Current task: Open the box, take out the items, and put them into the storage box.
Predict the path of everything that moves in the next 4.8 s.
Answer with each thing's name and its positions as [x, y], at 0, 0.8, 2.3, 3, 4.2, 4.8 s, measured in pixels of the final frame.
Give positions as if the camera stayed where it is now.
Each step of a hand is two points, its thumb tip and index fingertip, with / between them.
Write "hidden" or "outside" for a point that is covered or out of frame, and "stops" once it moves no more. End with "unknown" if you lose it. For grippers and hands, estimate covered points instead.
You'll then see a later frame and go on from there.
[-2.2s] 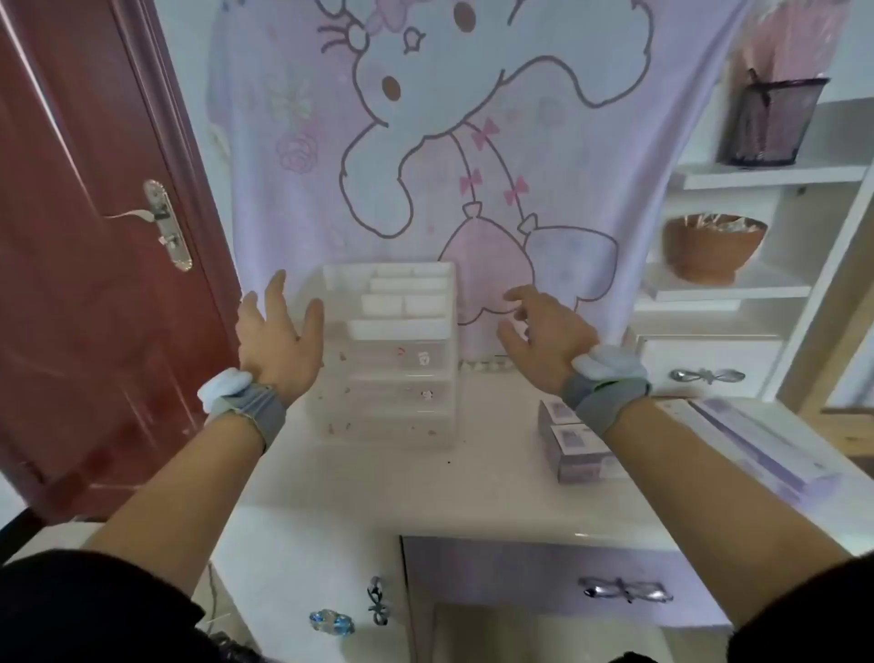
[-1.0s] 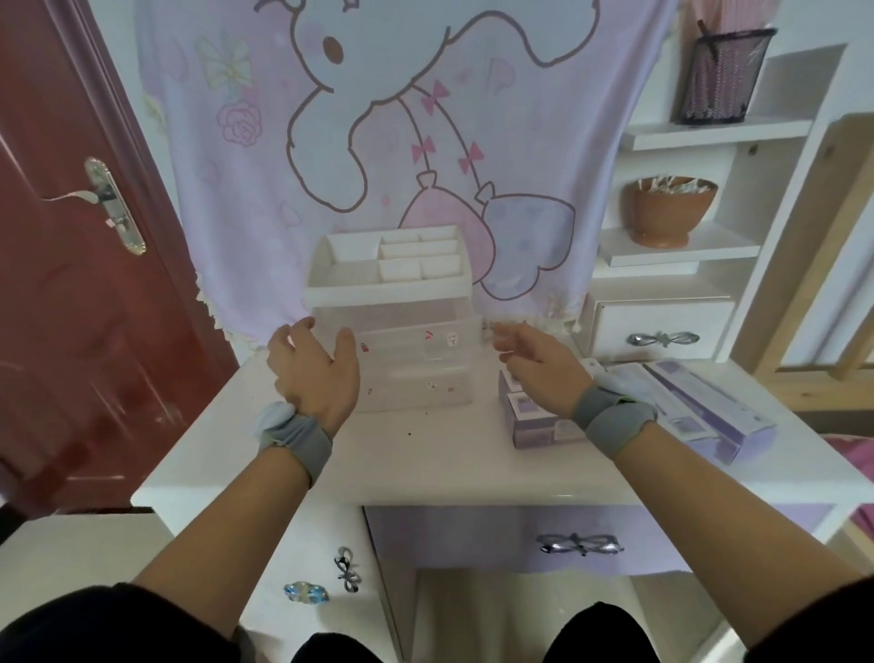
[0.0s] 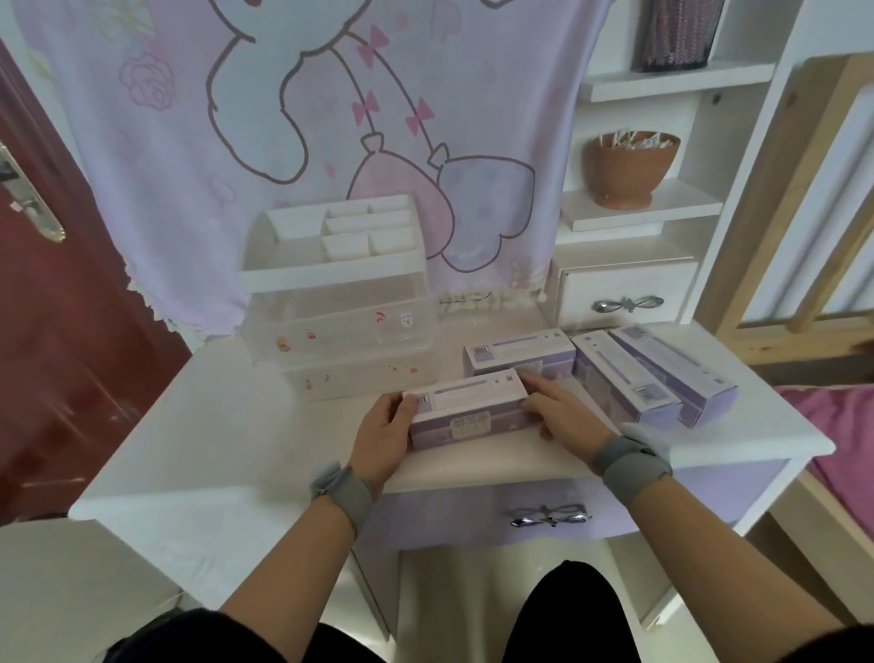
purple and white carton: [468, 409] [481, 391] [493, 388] [464, 376] [475, 390] [470, 383]
left hand: [411, 394]/[421, 398] [388, 369]/[392, 356] [472, 424]/[475, 386] [458, 410]/[460, 368] [439, 412]/[443, 366] [438, 410]/[439, 363]
right hand: [523, 400]/[509, 372] [506, 429]/[513, 391] [535, 338]/[530, 318] [482, 379]/[508, 354] [530, 384]/[522, 404] [539, 377]/[543, 404]

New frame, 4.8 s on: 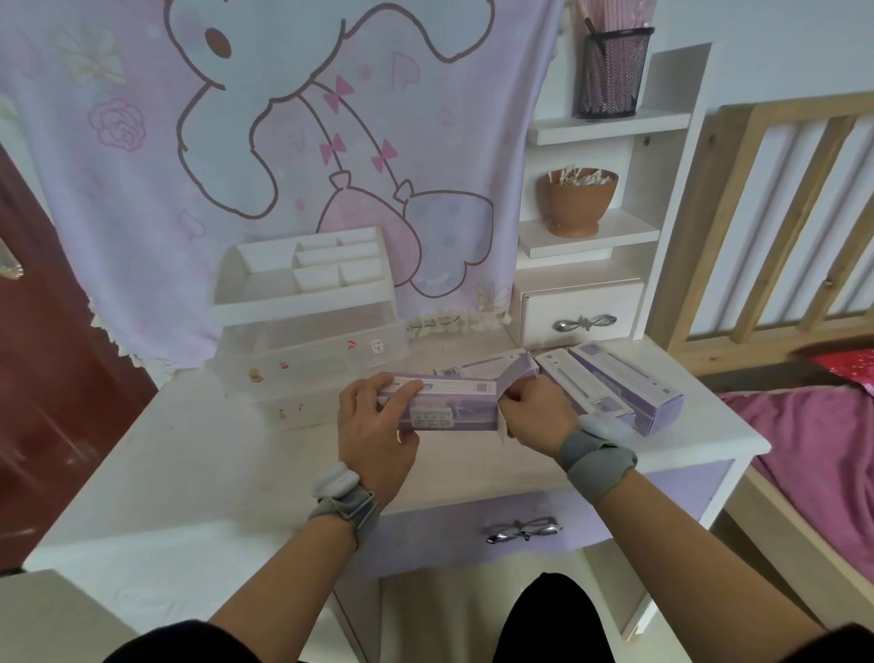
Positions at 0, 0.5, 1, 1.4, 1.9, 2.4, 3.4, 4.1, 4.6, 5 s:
purple and white carton: [440, 405] [440, 409] [440, 415] [436, 416] [391, 417] [378, 429] [375, 443] stops
clear plastic bag bundle with blue strip: hidden hidden hidden hidden [493, 418] [497, 331] [301, 333] [296, 340] [306, 334] [293, 327]
left hand: [411, 432]/[410, 387] [405, 434]/[409, 390] [400, 430]/[406, 392] [396, 429]/[398, 390] [362, 447]/[353, 397] [316, 408]/[312, 404] [212, 368]/[262, 369] [212, 362]/[257, 358] stops
right hand: [504, 396]/[509, 421] [499, 408]/[490, 408] [483, 424]/[475, 400] [478, 434]/[469, 422] [512, 420]/[507, 403] [539, 356]/[534, 347] [352, 328]/[335, 306] [328, 340]/[336, 323] [340, 334]/[347, 311] [327, 328]/[332, 336]

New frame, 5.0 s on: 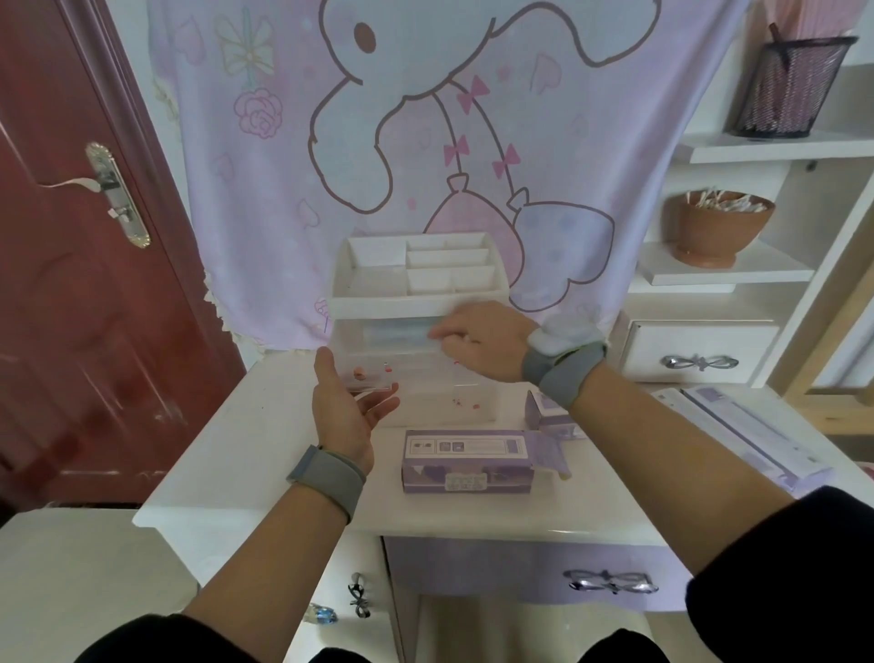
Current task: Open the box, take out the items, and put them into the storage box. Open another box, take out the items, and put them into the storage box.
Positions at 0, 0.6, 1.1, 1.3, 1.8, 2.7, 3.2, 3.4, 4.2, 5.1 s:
white translucent drawer storage box: [419, 332] [418, 331] [421, 328] [422, 321] stops
purple and white carton: [467, 461] [467, 461] [467, 461] [467, 461] [467, 461] [476, 461] [374, 440] [354, 435] [341, 442] [341, 442]
purple and white carton: [553, 414] [553, 414] [553, 414] [553, 414] [553, 414] [586, 408] [548, 433] [531, 443] [518, 453] [506, 427]
left hand: [327, 350]/[364, 354] [325, 349]/[358, 356] [337, 322]/[338, 358] [346, 311]/[361, 342] [339, 331]/[364, 346] [471, 461]/[451, 424] [369, 443]/[345, 415] [355, 436]/[337, 415] [470, 466]/[461, 424] [456, 459]/[453, 407]
right hand: [444, 338]/[441, 345] [439, 356]/[441, 317] [475, 341]/[524, 311] [473, 329]/[519, 313] [484, 349]/[483, 346] [566, 429]/[567, 386] [533, 443]/[530, 400] [522, 441]/[517, 399] [555, 470]/[570, 416] [586, 434]/[587, 408]

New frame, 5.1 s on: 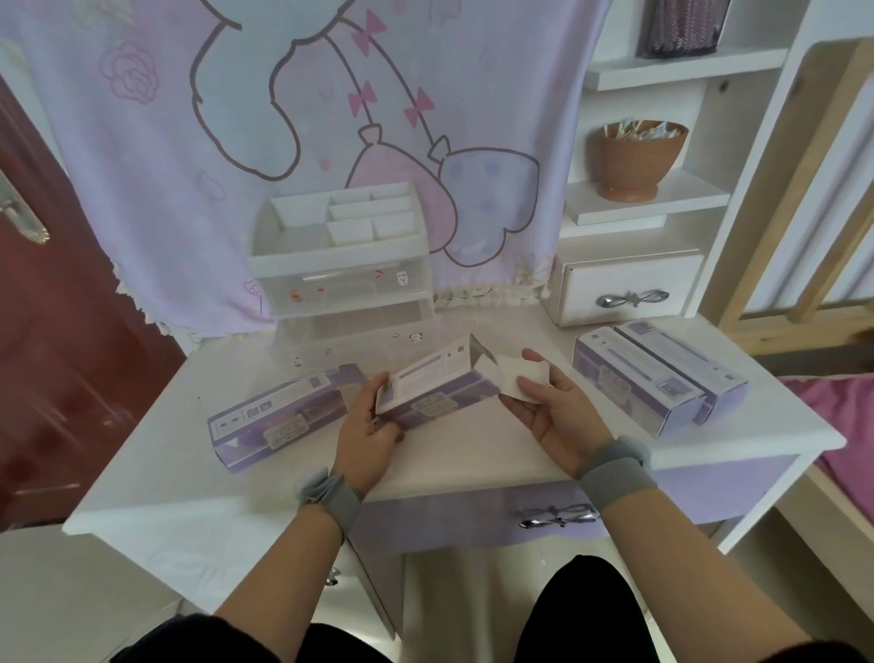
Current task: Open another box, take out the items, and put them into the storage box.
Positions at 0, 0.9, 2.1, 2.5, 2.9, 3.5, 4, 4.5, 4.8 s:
purple and white carton: [437, 384] [457, 367] [451, 376] [429, 379] [435, 371] [425, 361] stops
left hand: [396, 422]/[388, 372] [432, 337]/[435, 349] [441, 408]/[433, 352] [438, 398]/[421, 350] [423, 389]/[416, 344] [415, 370]/[415, 335] [414, 370]/[410, 334] [405, 373]/[412, 335] [407, 373]/[417, 336]
right hand: [520, 381]/[519, 355] [498, 317]/[502, 309] [500, 356]/[474, 339] [474, 354]/[470, 356] [494, 371]/[471, 359] [485, 368]/[500, 377] [474, 376]/[479, 362] [464, 380]/[458, 363] [474, 368]/[465, 372]

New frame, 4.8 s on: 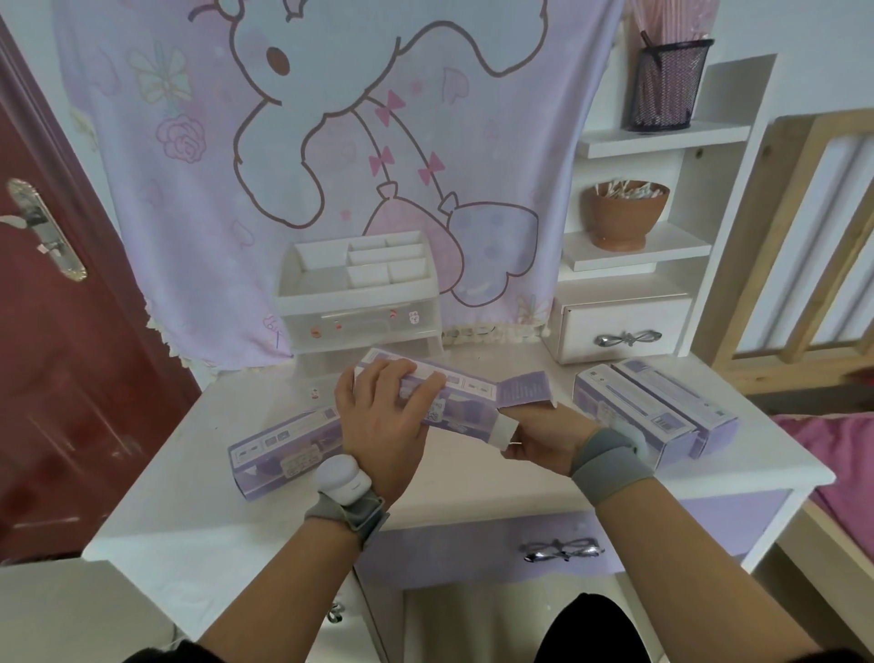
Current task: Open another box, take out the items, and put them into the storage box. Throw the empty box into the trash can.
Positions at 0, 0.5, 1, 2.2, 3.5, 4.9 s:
purple and white carton: [289, 451] [289, 451] [289, 451] [289, 451] [282, 435] [60, 526]
purple and white carton: [434, 396] [404, 410] [418, 431] [418, 431] [412, 435] [270, 440]
white plastic bag bundle with blue strip: hidden [531, 391] [474, 342] [375, 364] hidden hidden
left hand: [418, 405]/[428, 369] [408, 434]/[386, 382] [361, 396]/[315, 358] [331, 394]/[293, 363] [322, 429]/[319, 426] [162, 489]/[102, 451]
right hand: [480, 400]/[472, 404] [569, 399]/[564, 398] [508, 344]/[509, 346] [427, 341]/[440, 322] [450, 437]/[451, 419] [291, 440]/[338, 390]

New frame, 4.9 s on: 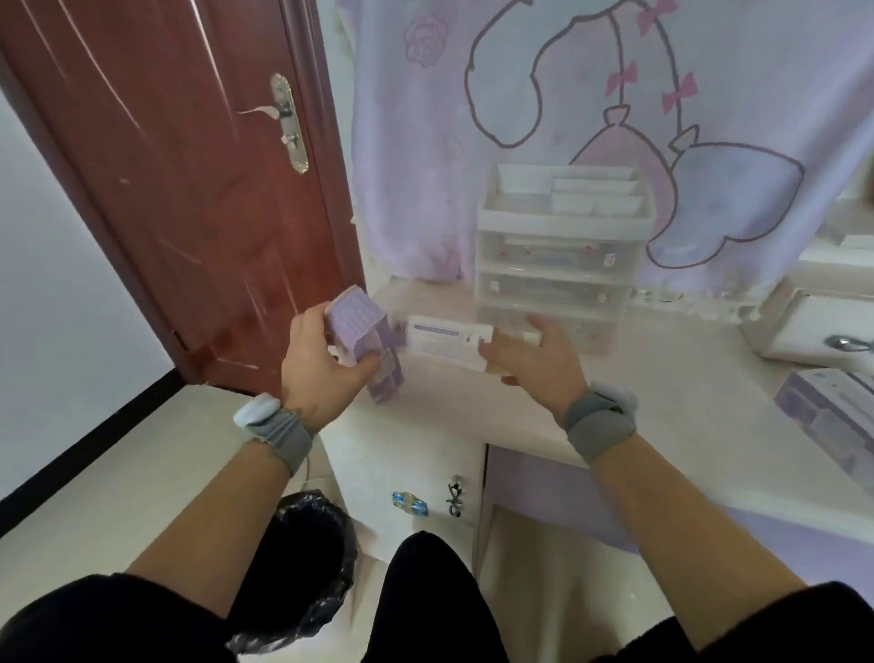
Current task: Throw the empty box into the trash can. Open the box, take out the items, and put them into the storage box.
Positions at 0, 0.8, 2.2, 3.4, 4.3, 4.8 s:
white translucent drawer storage box: [560, 257] [560, 257] [560, 257] [543, 266] stops
purple and white carton: [365, 342] [230, 510] hidden hidden hidden hidden
purple and white carton: [451, 342] [310, 527] hidden hidden hidden hidden
left hand: [378, 351]/[343, 306] [252, 551]/[229, 519] [489, 344]/[491, 337] [514, 336]/[482, 289] [508, 336]/[487, 319] [506, 305]/[472, 298]
right hand: [483, 344]/[524, 313] [313, 515]/[331, 493] [641, 384]/[637, 376] [608, 361]/[626, 310] [617, 360]/[626, 339] [617, 323]/[636, 320]

